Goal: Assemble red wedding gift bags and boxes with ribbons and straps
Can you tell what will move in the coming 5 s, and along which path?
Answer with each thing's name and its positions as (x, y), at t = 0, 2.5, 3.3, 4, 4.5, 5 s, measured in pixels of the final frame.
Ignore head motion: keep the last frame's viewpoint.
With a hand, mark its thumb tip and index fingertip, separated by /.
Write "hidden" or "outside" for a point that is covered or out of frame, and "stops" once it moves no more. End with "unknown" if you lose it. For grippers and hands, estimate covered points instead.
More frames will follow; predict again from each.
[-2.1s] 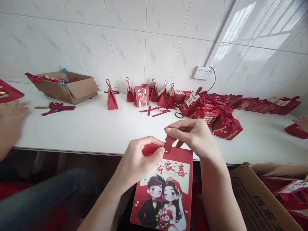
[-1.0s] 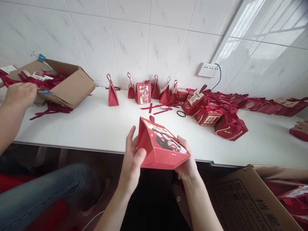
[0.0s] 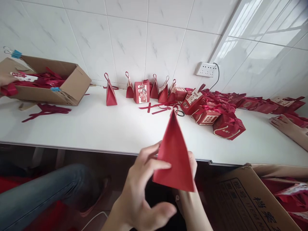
large red gift bag with cartoon wedding couple: (175, 156) (167, 188) (168, 184) (206, 184) (203, 194) (191, 190)
left hand: (171, 192)/(170, 164) (128, 120)/(147, 124) (159, 141)/(157, 143) (171, 136)/(173, 133) (181, 146)/(178, 156) (144, 127)/(160, 133)
right hand: (183, 149)/(167, 144) (188, 169)/(174, 153) (188, 181)/(185, 156) unknown

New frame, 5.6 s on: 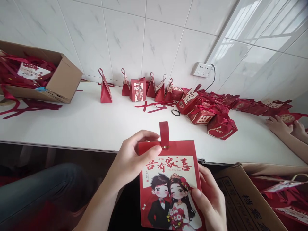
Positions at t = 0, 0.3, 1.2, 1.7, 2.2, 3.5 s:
large red gift bag with cartoon wedding couple: (170, 186) (171, 189) (174, 192) (176, 172) (172, 163) outside
left hand: (162, 146)/(158, 141) (164, 146)/(160, 153) (162, 141)/(160, 153) (157, 128)/(163, 143) (160, 167)/(160, 148) (196, 223)/(182, 166)
right hand: (194, 182)/(188, 162) (196, 185)/(187, 163) (201, 188)/(190, 163) unknown

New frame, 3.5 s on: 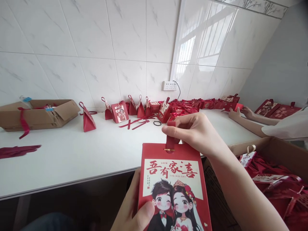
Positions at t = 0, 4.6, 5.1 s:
left hand: (155, 194)/(154, 164) (164, 177)/(167, 170) (93, 125)/(84, 121)

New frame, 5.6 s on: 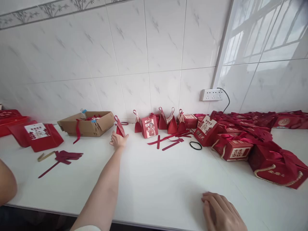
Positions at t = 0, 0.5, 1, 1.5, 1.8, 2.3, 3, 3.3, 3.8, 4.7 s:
small red triangular gift box with gold characters: (120, 130) (129, 138) (172, 153) (172, 153) (172, 155) (170, 155) (170, 155) (170, 156) (171, 157) (172, 158)
left hand: (126, 136)/(115, 132) (130, 147)/(125, 139) (166, 157)/(168, 145) (170, 140)/(168, 136) (171, 142)/(165, 134) (172, 142)/(172, 141) (173, 142)/(172, 144) (172, 141)/(172, 142) (172, 143)/(172, 144) (173, 144)/(171, 146)
right hand: (207, 202)/(204, 201) (201, 191)/(201, 185) (173, 148)/(177, 141) (175, 149)/(177, 143) (182, 146)/(182, 138) (176, 143)/(171, 140) (177, 142)/(175, 136) (177, 142)/(175, 136) (178, 143)/(180, 140) (177, 144)/(179, 139)

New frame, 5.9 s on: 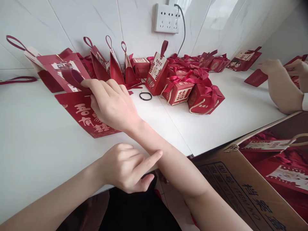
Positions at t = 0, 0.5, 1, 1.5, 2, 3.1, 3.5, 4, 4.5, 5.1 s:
small red triangular gift box with gold characters: (91, 114) (90, 114) (91, 114) (94, 123) (95, 124) (102, 125) (101, 124) (102, 124) (102, 126) (101, 127)
left hand: (151, 173)/(165, 156) (149, 174)/(162, 165) (96, 151)/(99, 146) (89, 102)/(88, 100) (94, 107)/(94, 106) (95, 102)/(98, 105) (94, 102)/(98, 105) (94, 102)/(98, 105) (94, 103)/(98, 106) (94, 105)/(96, 105)
right hand: (96, 91)/(84, 85) (97, 91)/(80, 88) (100, 96)/(94, 86) (99, 100)/(97, 100) (95, 100)/(97, 92) (104, 101)/(101, 102) (105, 103)/(101, 104) (106, 103)/(102, 105) (107, 104)/(100, 108) (104, 103)/(102, 105)

